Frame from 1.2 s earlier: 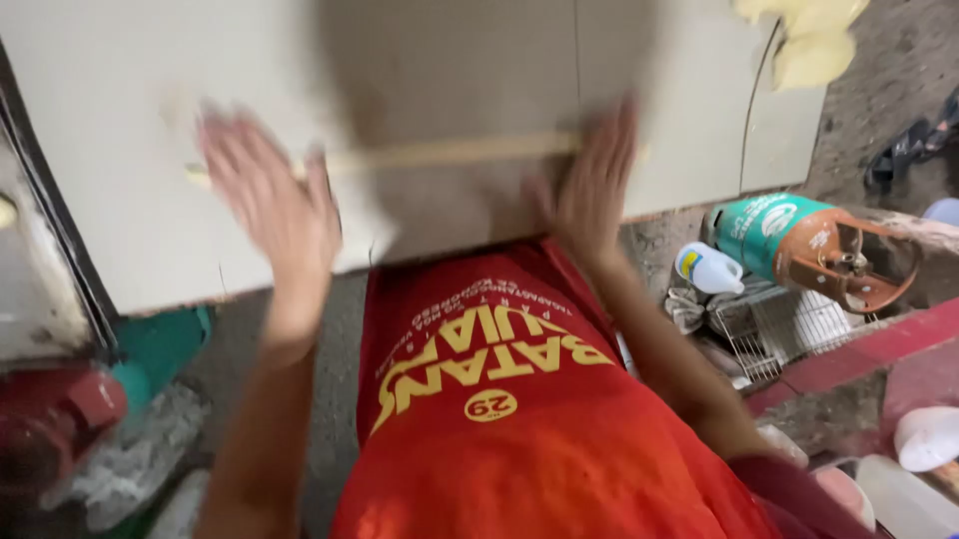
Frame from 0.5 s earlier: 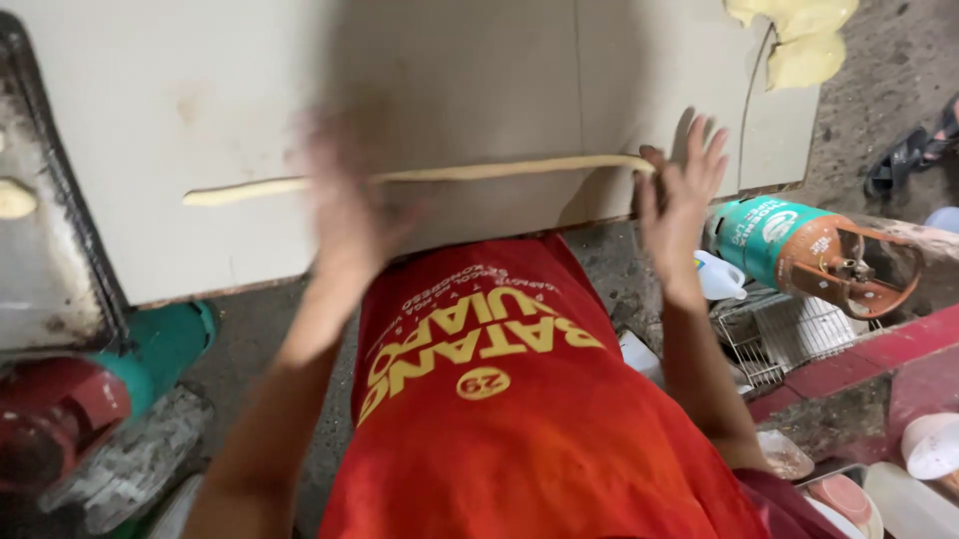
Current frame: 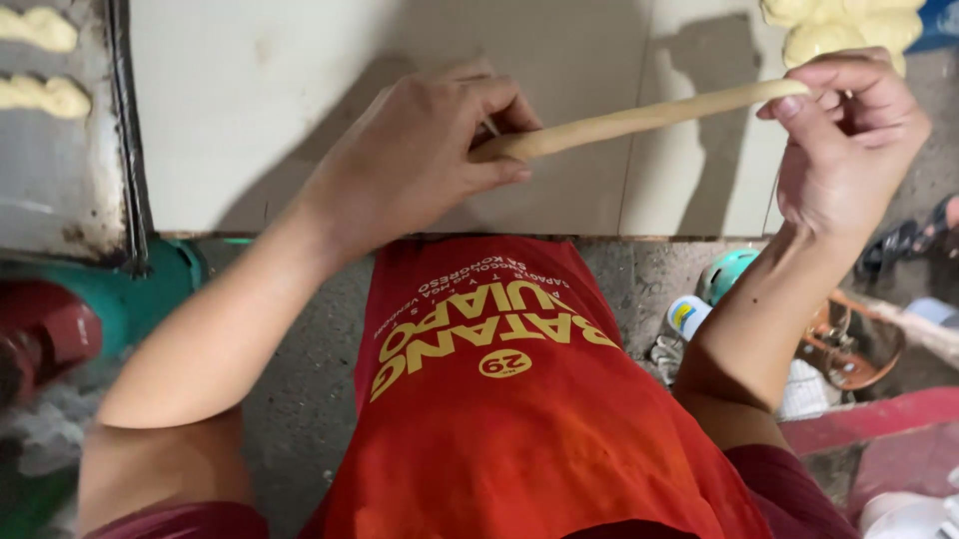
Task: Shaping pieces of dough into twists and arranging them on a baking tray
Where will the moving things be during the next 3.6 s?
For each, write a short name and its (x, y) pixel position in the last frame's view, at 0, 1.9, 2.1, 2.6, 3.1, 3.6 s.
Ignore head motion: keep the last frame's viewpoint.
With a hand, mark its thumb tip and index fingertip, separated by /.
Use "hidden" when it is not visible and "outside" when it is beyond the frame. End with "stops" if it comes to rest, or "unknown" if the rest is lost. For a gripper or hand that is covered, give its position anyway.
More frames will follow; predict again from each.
long dough rope shaped into a twist: (547, 141) outside outside outside outside outside
right hand: (767, 90)/(798, 70) outside (508, 7)/outside outside outside outside

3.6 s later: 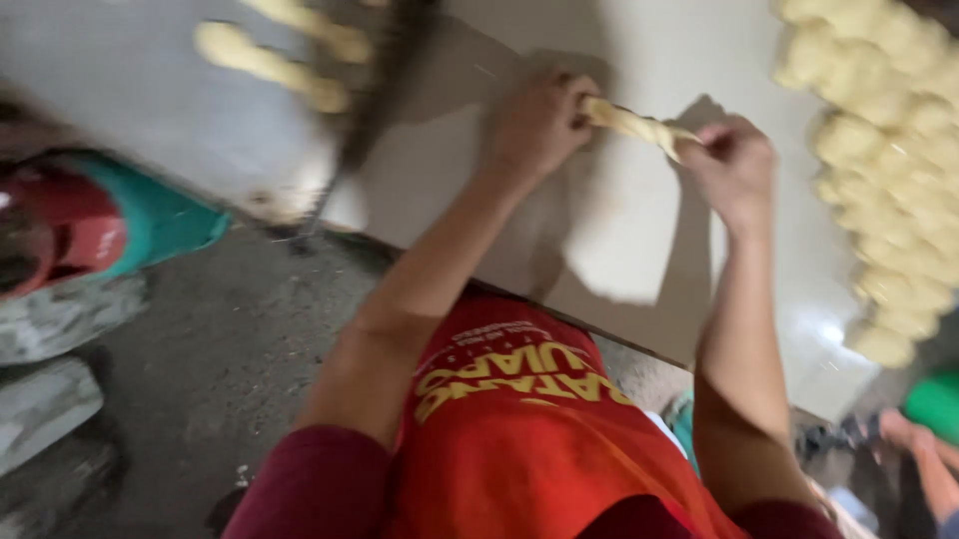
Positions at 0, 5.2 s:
long dough rope shaped into a twist: (635, 127) outside
left hand: (580, 121)/(585, 100) (336, 168)/(348, 170)

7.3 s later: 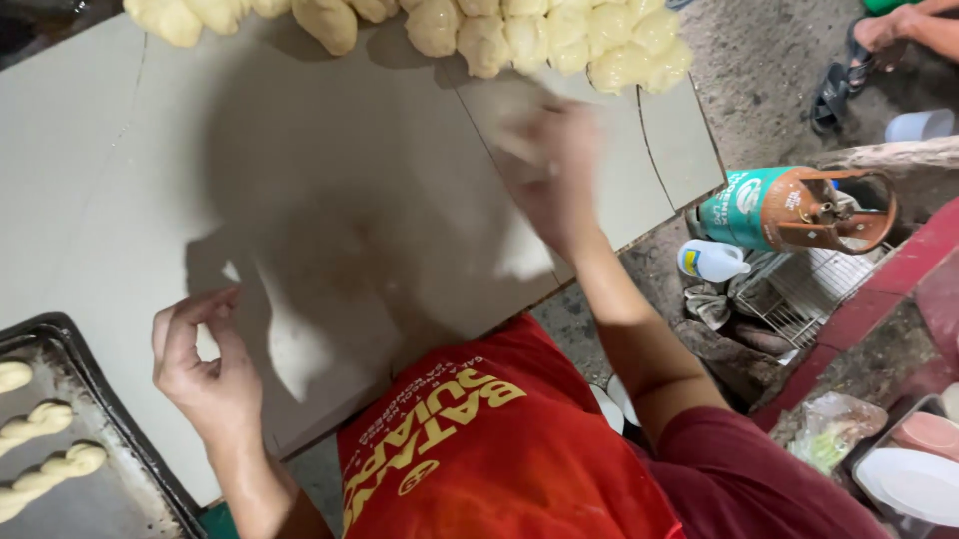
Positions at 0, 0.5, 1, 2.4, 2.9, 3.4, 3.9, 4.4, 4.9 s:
dough piece shaped into a twist: hidden hidden hidden hidden (649, 4) (536, 147) (399, 321) (386, 278) (445, 309)
round dough ball: (524, 142) (459, 108) stops
oval dough lump: (622, 69) (617, 56) (528, 101) stops
small glossy dough lump: hidden hidden (647, 49) (615, 114) (596, 126) stops
left hand: (212, 308)/(226, 298) (215, 319)/(227, 308) (209, 360)/(223, 346) (209, 355)/(218, 334) (207, 334)/(219, 319) (188, 378)/(203, 365) (135, 527)/(150, 511) outside outside/(176, 522)
right hand: (553, 138)/(554, 123) (619, 58)/(640, 42) (608, 125)/(626, 117) (701, 95)/(692, 90) outside unknown

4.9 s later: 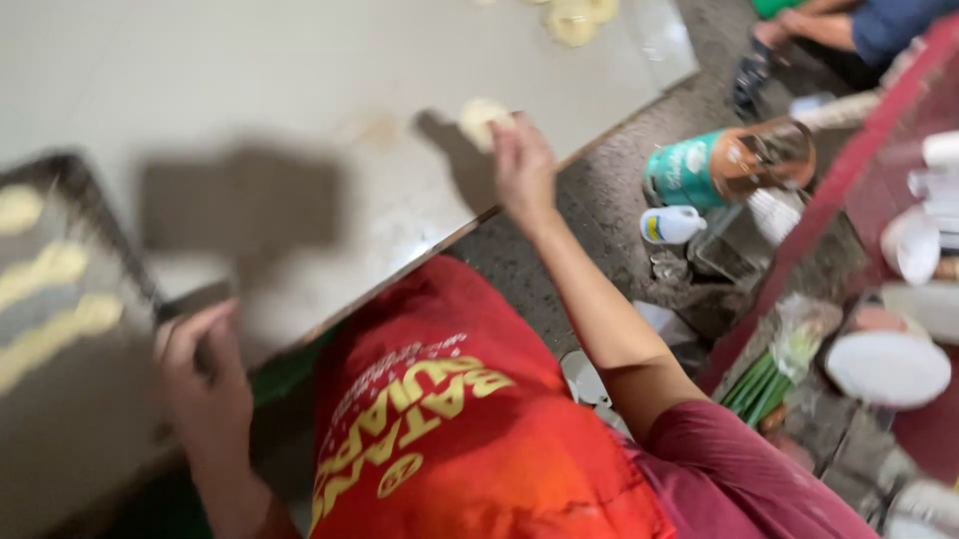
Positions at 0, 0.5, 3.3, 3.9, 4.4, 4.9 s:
dough piece shaped into a twist: (482, 123) (353, 173) (364, 214) (357, 207) (347, 140) (353, 147)
left hand: (218, 321)/(233, 310) (217, 327)/(217, 316) (299, 237)/(245, 215) (345, 233)/(324, 201) (270, 151)/(226, 128) (234, 152)/(194, 124)
right hand: (489, 136)/(489, 144) (311, 216)/(306, 126) (421, 199)/(436, 142) (447, 215)/(454, 166) (391, 119)/(420, 64) (435, 109)/(454, 58)

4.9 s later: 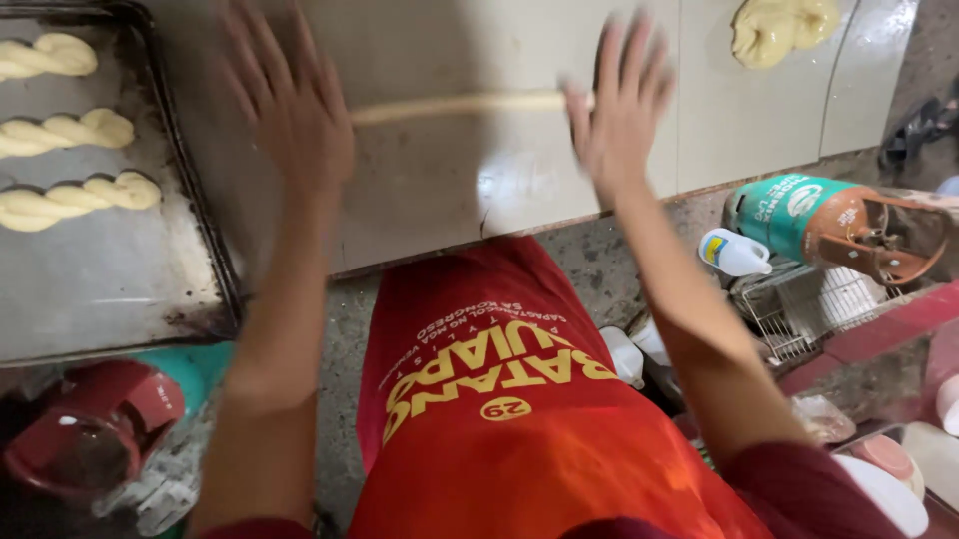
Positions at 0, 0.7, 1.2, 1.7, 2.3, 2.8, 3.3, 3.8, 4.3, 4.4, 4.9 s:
dough piece shaped into a twist: (457, 105) (466, 133) (487, 101) (486, 105) (497, 71) (487, 87) (493, 105) (475, 163) (488, 135) (493, 111) (499, 123)
left hand: (325, 67)/(289, 17) (418, 128)/(367, 83) (325, 63)/(277, 13) (328, 57)/(289, 8) (463, 84)/(437, 28) (371, 85)/(305, 22) (337, 85)/(264, 36) (513, 203)/(508, 137) (420, 138)/(376, 83) (370, 104)/(307, 55) (341, 120)/(248, 76)
right hand: (567, 91)/(618, 35) (510, 98)/(574, 40) unknown

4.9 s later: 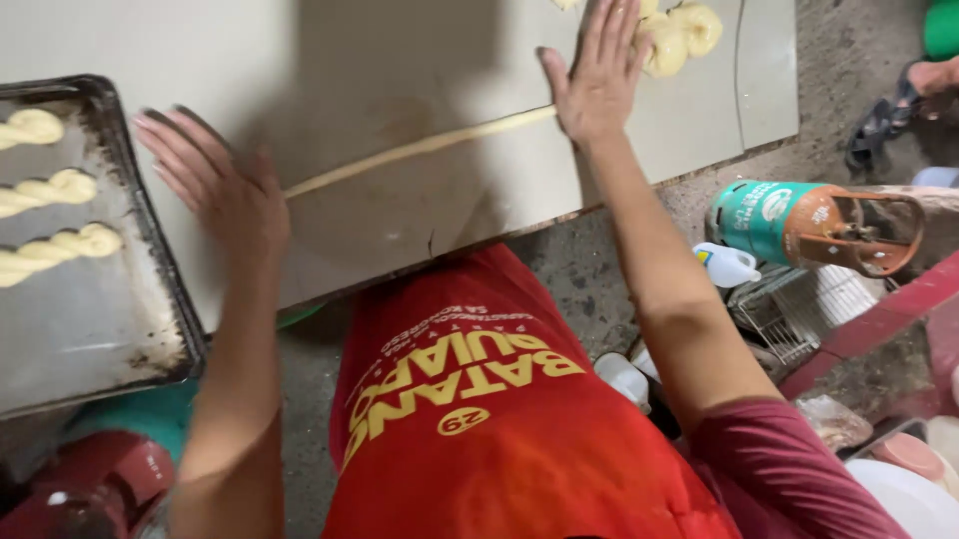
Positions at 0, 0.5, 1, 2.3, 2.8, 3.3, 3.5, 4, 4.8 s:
dough piece shaped into a twist: (423, 145) (422, 185) (470, 168) (296, 77) (342, 62) (336, 15) (345, 18) (348, 20) (326, 22)
left hand: (271, 153)/(185, 123) (464, 197)/(456, 170) (461, 199)/(452, 171) outside (354, 53)/(329, 39) outside (422, 5)/(423, 2) (404, 18)/(410, 28) (264, 147)/(270, 125)
right hand: (538, 59)/(603, 8) (601, 165)/(612, 139) (669, 72)/(689, 47) (350, 17)/outside (367, 167)/(398, 96) (409, 45)/(421, 11) (430, 64)/(444, 47) (427, 23)/(419, 20) outside

